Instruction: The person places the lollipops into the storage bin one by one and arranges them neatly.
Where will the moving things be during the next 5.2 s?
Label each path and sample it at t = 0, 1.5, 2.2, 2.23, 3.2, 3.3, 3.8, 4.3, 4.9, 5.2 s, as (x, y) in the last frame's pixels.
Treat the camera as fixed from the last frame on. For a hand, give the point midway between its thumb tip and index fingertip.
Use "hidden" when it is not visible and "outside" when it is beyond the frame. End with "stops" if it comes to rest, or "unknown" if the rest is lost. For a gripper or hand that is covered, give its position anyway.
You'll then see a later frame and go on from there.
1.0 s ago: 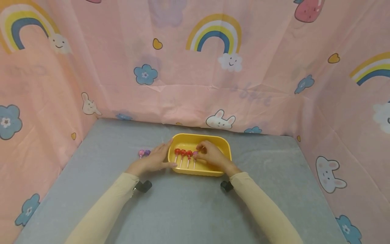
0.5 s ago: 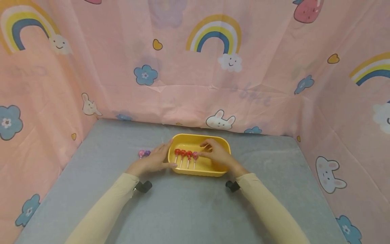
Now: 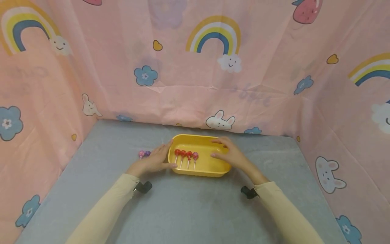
pink lollipop: (141, 155) (141, 155) (141, 155) (141, 155) (141, 155) (141, 155) (141, 155) (144, 148) (156, 144) (163, 142)
left hand: (180, 152) (181, 151) (155, 144) (155, 145) (150, 151) (150, 151) (150, 151) (152, 145) (164, 142) (171, 140)
right hand: (216, 148) (231, 156) stops

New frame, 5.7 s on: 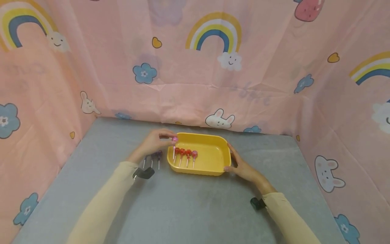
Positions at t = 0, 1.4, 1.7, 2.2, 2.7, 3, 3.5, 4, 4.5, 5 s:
pink lollipop: (175, 142) (196, 148) (198, 148) (201, 150) (201, 150) (201, 151) (202, 152) stops
left hand: (183, 140) (203, 145) (206, 146) (208, 148) (208, 149) (208, 149) (208, 150) stops

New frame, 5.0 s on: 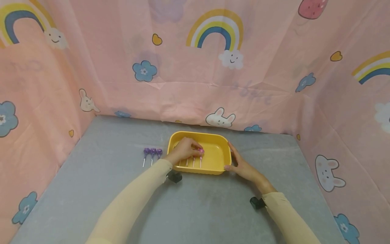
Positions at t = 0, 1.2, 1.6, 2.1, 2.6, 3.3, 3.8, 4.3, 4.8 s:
left hand: (209, 152) (209, 152) (208, 152) (208, 151) (209, 150) (186, 137) (162, 142) (155, 147) (156, 150)

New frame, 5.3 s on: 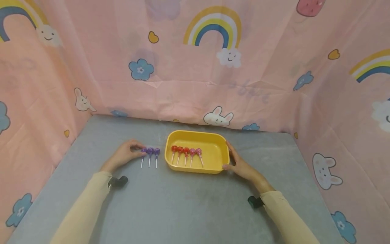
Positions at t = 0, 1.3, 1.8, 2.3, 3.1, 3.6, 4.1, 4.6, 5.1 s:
purple lollipop: (144, 152) (148, 145) (161, 138) (179, 135) (201, 139) (206, 143) (207, 147) (207, 150) (207, 153)
left hand: (153, 151) (156, 143) (169, 136) (187, 132) (208, 137) (213, 141) (214, 144) (214, 148) (213, 150)

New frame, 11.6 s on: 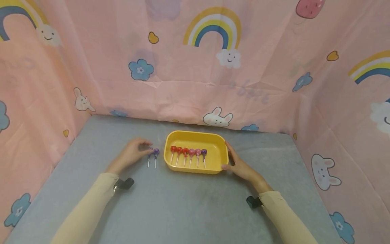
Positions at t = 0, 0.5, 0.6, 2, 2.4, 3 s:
purple lollipop: (149, 154) (150, 152) (150, 153) (159, 140) (172, 137) (195, 137)
left hand: (159, 147) (158, 149) (158, 150) (167, 138) (180, 134) (201, 134)

